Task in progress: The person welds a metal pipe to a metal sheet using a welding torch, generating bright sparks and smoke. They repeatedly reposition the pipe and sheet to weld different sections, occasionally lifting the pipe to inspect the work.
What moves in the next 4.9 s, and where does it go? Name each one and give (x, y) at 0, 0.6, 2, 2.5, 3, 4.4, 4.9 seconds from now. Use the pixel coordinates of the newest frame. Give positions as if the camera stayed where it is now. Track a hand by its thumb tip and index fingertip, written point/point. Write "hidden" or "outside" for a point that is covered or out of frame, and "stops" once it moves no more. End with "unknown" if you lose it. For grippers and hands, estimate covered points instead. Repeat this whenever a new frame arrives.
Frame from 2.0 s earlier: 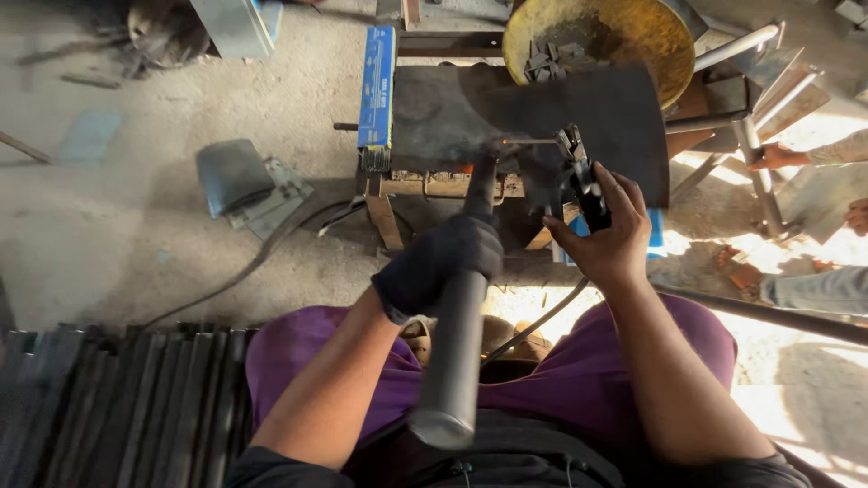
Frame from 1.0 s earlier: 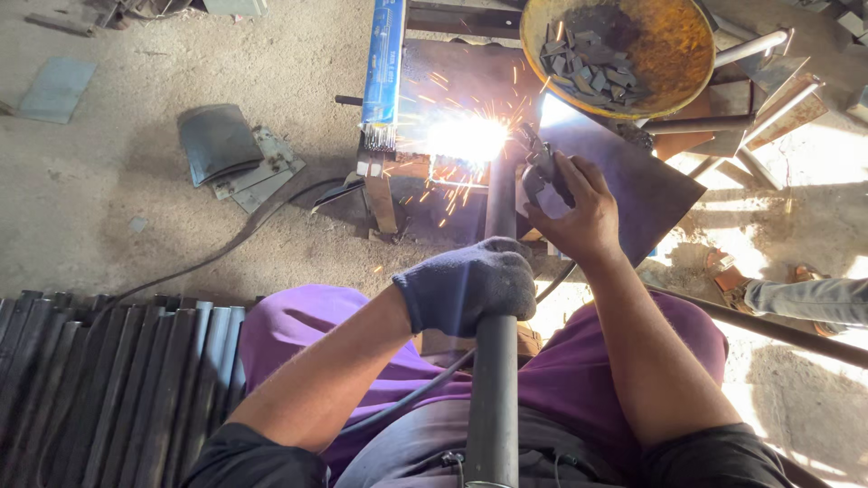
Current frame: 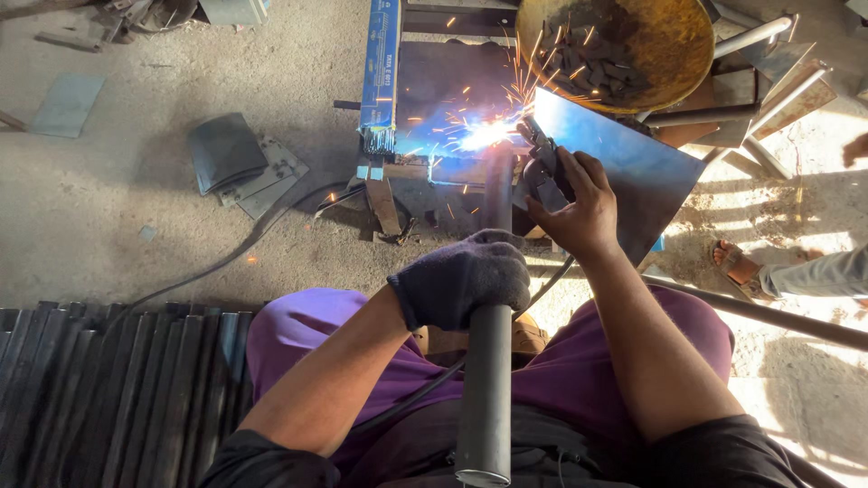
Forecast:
steel pipe with curved sheet blade: (498, 210) (495, 208) (476, 197) (477, 195) (475, 189) (490, 221) (493, 221)
black welding electrode holder with cable: (545, 157) (549, 157) (549, 165) (550, 166) (544, 168) (565, 165) (564, 168)
left hand: (503, 319)/(516, 309) (504, 317)/(511, 297) (487, 283)/(490, 270) (486, 276)/(485, 264) (480, 270)/(474, 255) (496, 319)/(503, 321) (506, 307)/(512, 309)
right hand: (531, 198)/(562, 148) (531, 189)/(565, 149) (523, 203)/(559, 157) (526, 203)/(562, 159) (521, 205)/(560, 163) (540, 205)/(580, 159) (539, 203)/(578, 160)

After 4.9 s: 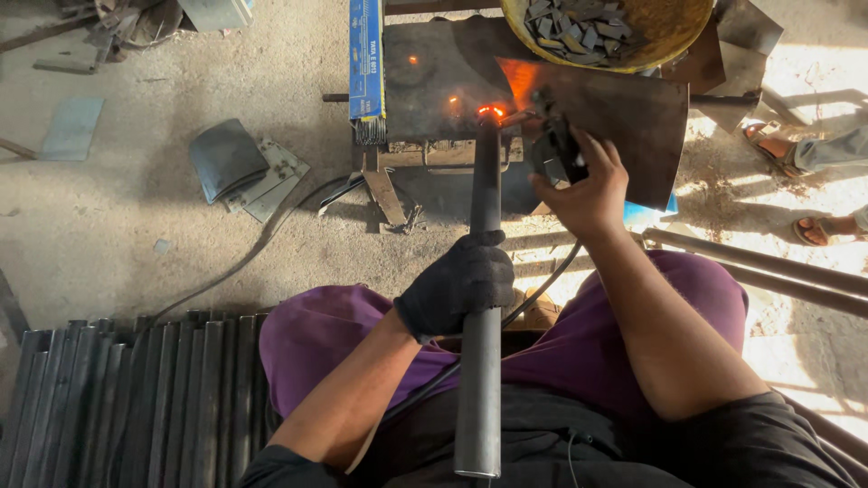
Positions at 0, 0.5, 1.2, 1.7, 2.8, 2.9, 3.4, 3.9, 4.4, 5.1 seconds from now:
steel pipe with curved sheet blade: (486, 201) (489, 200) (486, 196) (484, 198) (485, 195) (486, 195) (485, 196) (484, 194) (481, 194) (466, 182)
black welding electrode holder with cable: (560, 137) (560, 139) (547, 139) (543, 141) (548, 138) (549, 137) (546, 138) (546, 139) (542, 141) (548, 136)
left hand: (506, 288)/(513, 290) (510, 297)/(517, 293) (504, 297)/(511, 294) (503, 295)/(513, 292) (500, 281)/(509, 288) (498, 283)/(508, 287) (500, 291)/(506, 290) (497, 293)/(509, 286) (504, 293)/(504, 289) (467, 254)/(477, 255)
right hand: (537, 177)/(574, 127) (538, 176)/(560, 126) (528, 179)/(560, 126) (527, 184)/(553, 130) (526, 180)/(561, 130) (526, 180)/(561, 130) (527, 179)/(560, 129) (527, 182)/(545, 146) (522, 183)/(558, 132) (521, 176)/(562, 131)

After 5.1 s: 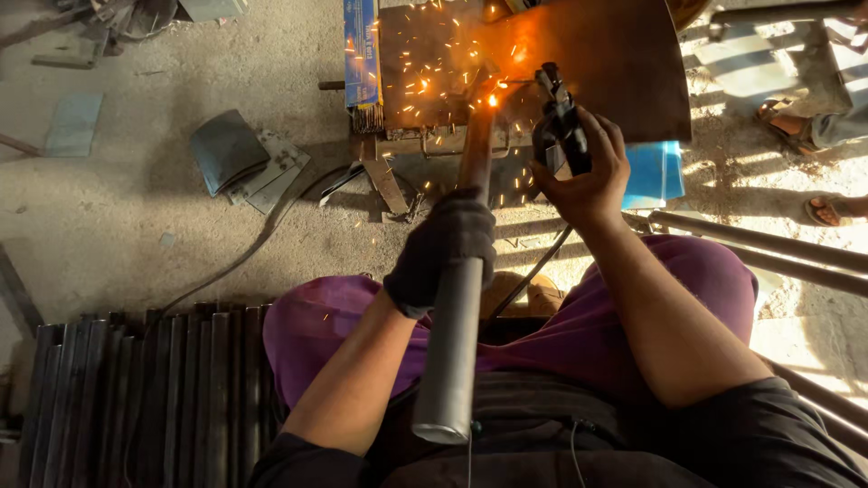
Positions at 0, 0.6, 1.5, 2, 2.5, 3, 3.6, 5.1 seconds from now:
steel pipe with curved sheet blade: (473, 169) (437, 150) (415, 147) (379, 147) (379, 143) (380, 144) (378, 145) (506, 160)
black welding electrode holder with cable: (563, 118) (551, 130) (540, 126) (531, 119) (529, 118) (530, 114) (525, 119) (610, 114)
left hand: (476, 244)/(487, 245) (412, 188)/(379, 179) (335, 197)/(304, 184) (286, 192)/(255, 179) (285, 187)/(256, 175) (287, 187)/(258, 178) (288, 190)/(257, 172) (519, 227)/(527, 213)
right hand: (535, 160)/(577, 112) (520, 166)/(564, 118) (517, 167)/(557, 115) (504, 168)/(549, 105) (503, 166)/(545, 107) (503, 165)/(545, 103) (498, 169)/(537, 111) (573, 156)/(626, 101)

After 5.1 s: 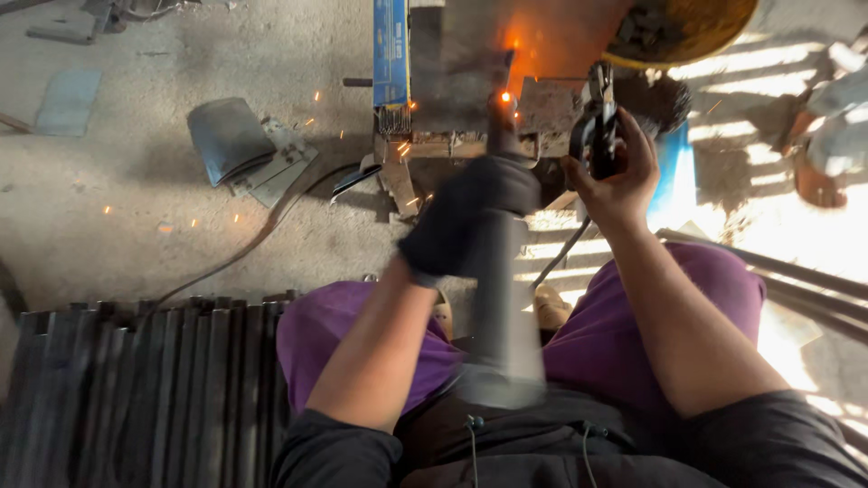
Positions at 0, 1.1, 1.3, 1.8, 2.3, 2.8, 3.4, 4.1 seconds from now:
steel pipe with curved sheet blade: (502, 156) (472, 109) (446, 106) (470, 88) hidden hidden hidden hidden
black welding electrode holder with cable: (601, 122) (716, 180) (718, 187) (718, 221) (731, 245) (772, 304) outside outside
left hand: (512, 221)/(520, 207) (483, 133)/(463, 116) (424, 90)/(385, 85) (499, 36)/outside outside (592, 203)/(589, 198) (706, 248)/(696, 246) (863, 402)/outside
right hand: (564, 161)/(616, 110) (712, 189)/(729, 156) (718, 194)/(730, 165) (718, 227)/(734, 204) (738, 248)/(747, 230) (808, 306)/(779, 293) outside outside

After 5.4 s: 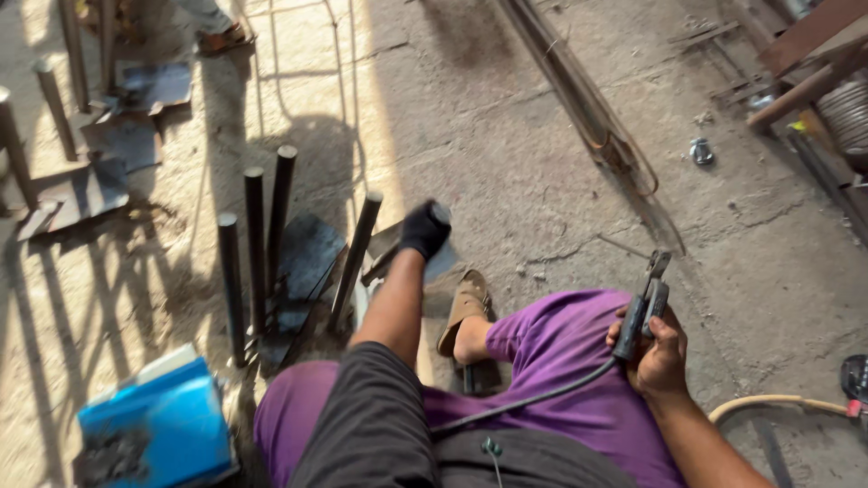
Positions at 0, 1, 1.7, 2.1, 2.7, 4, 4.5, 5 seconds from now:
steel pipe with curved sheet blade: (400, 251) outside outside outside outside outside outside outside
black welding electrode holder with cable: (642, 306) (467, 318) outside outside outside outside outside outside
right hand: (656, 318)/(636, 300) (482, 361)/(459, 286) outside outside outside outside outside outside

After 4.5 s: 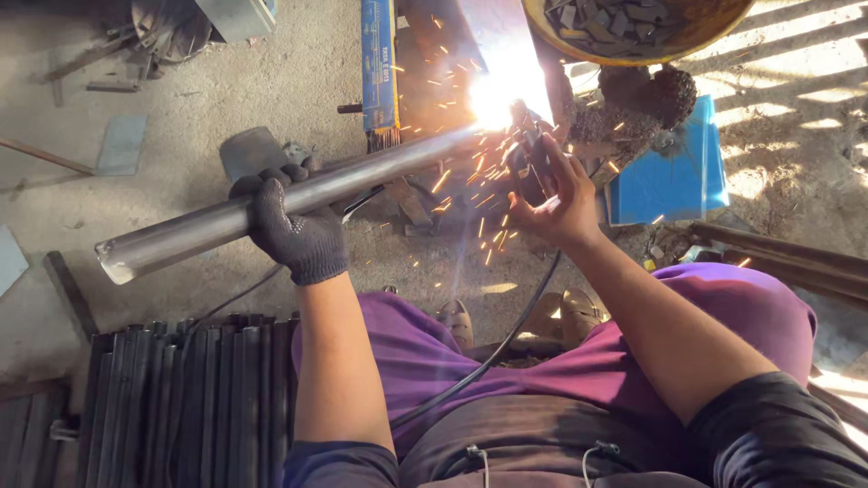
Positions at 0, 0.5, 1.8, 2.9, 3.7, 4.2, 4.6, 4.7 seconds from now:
steel pipe with curved sheet blade: (382, 165) (382, 164) (381, 161) (383, 167) (451, 185) (576, 178) (591, 174) (593, 175)
black welding electrode holder with cable: (532, 152) (530, 147) (527, 138) (518, 143) (568, 117) (610, 94) (620, 87) (620, 85)
left hand: (275, 185)/(260, 186) (270, 186)/(256, 185) (253, 186)/(247, 188) (259, 192)/(250, 193) (446, 229)/(440, 214) (679, 328)/(665, 321) (687, 330)/(682, 322) (690, 330)/(681, 323)
right hand: (514, 195)/(548, 134) (513, 192)/(548, 133) (507, 189)/(545, 123) (503, 195)/(535, 127) (553, 172)/(584, 99) (603, 161)/(631, 70) (603, 154)/(633, 65) (607, 151)/(636, 62)

